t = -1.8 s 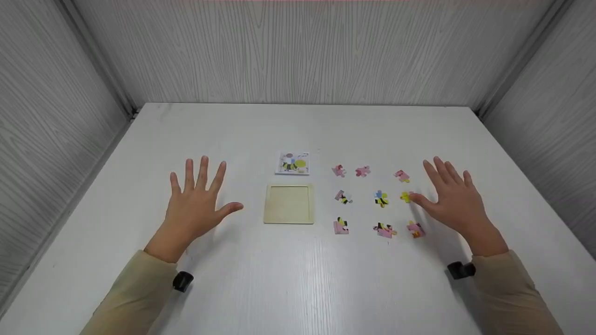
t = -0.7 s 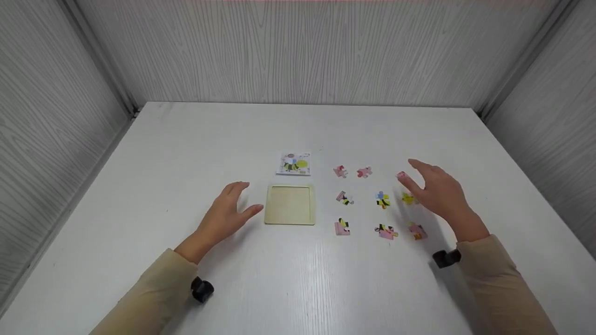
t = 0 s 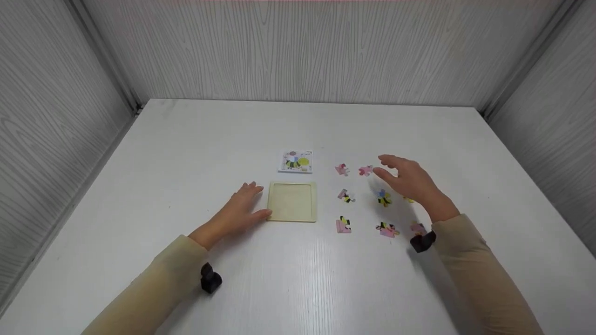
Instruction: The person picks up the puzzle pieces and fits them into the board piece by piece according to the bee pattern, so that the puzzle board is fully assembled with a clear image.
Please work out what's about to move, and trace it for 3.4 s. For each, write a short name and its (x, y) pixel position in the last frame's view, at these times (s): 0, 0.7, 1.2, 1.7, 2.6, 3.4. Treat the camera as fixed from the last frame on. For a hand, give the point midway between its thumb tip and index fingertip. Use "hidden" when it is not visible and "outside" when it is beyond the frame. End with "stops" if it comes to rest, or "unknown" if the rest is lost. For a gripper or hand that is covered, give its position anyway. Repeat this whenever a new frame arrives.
right hand: (372, 160) (348, 157) (344, 161) (342, 164) (341, 165) (333, 162)

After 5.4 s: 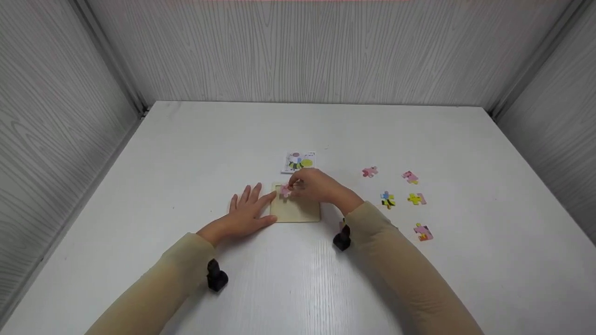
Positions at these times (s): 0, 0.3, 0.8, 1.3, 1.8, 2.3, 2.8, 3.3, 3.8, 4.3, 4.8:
right hand: (286, 187) (283, 188) (282, 187) (282, 186) (285, 181) (296, 177) (311, 173) (338, 172) (361, 172) (376, 167) (372, 164)

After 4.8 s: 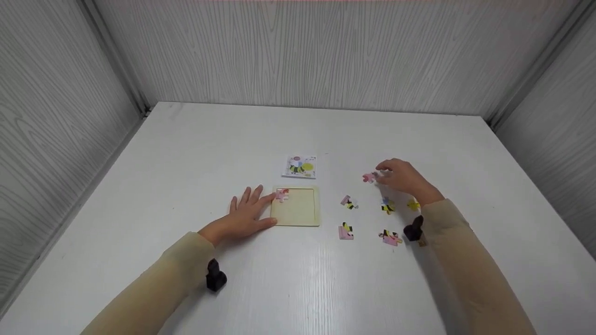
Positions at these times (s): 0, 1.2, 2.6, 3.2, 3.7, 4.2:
pink edge puzzle piece with red tab: (370, 178) (369, 178) (353, 181) (331, 186) (311, 192) (298, 195)
right hand: (372, 170) (371, 172) (354, 174) (332, 180) (313, 187) (302, 190)

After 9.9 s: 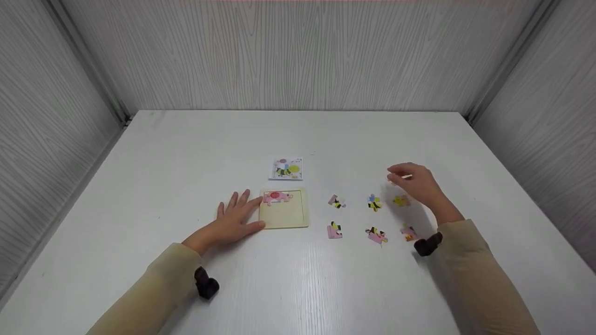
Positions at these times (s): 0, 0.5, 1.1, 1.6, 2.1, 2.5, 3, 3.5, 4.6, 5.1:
pink corner puzzle piece with yellow tab: (395, 180) (395, 180) (395, 180) (394, 181) (393, 183) (393, 183) (392, 182) (383, 180) (336, 183) (315, 188)
right hand: (383, 168) (395, 170) (394, 175) (393, 178) (393, 177) (392, 178) (391, 178) (381, 176) (334, 178) (314, 184)

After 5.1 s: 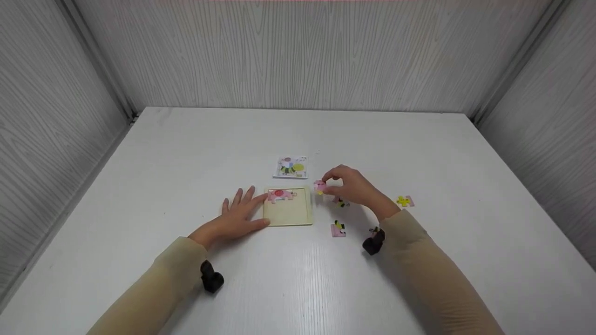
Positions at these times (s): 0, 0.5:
pink corner puzzle piece with yellow tab: (319, 187) (305, 192)
right hand: (318, 183) (304, 188)

